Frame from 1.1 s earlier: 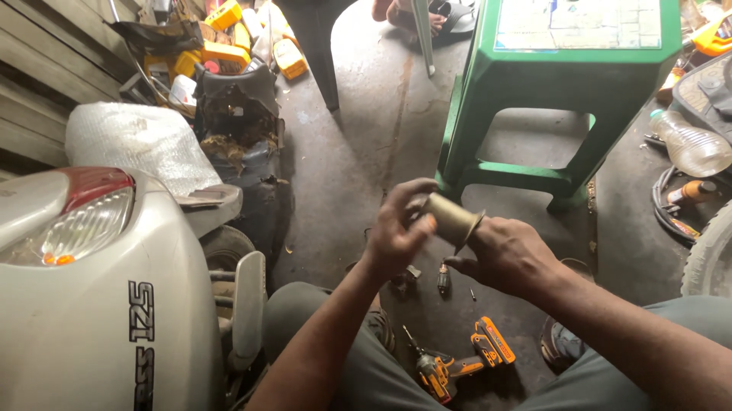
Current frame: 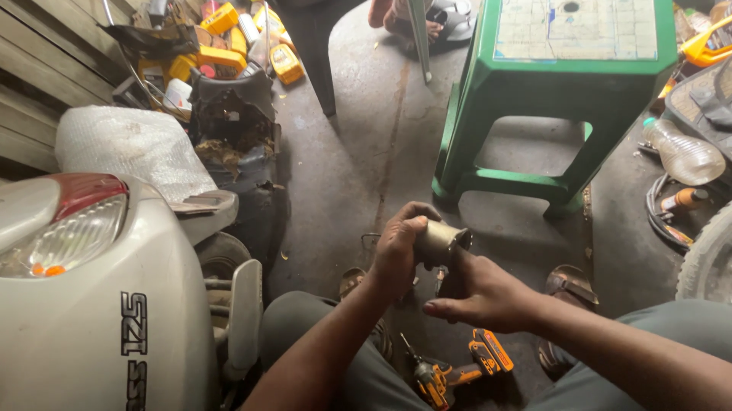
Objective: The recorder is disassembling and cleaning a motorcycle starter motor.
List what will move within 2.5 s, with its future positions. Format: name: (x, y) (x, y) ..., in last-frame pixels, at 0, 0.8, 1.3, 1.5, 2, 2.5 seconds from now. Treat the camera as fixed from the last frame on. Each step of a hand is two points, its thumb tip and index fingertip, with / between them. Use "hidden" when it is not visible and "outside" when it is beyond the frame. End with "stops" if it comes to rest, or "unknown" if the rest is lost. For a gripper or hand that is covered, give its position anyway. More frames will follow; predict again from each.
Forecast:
right hand: (430, 309)/(428, 254) (429, 305)/(434, 255) (426, 304)/(426, 258) (428, 297)/(417, 265) (435, 304)/(447, 270) (441, 307)/(466, 299)

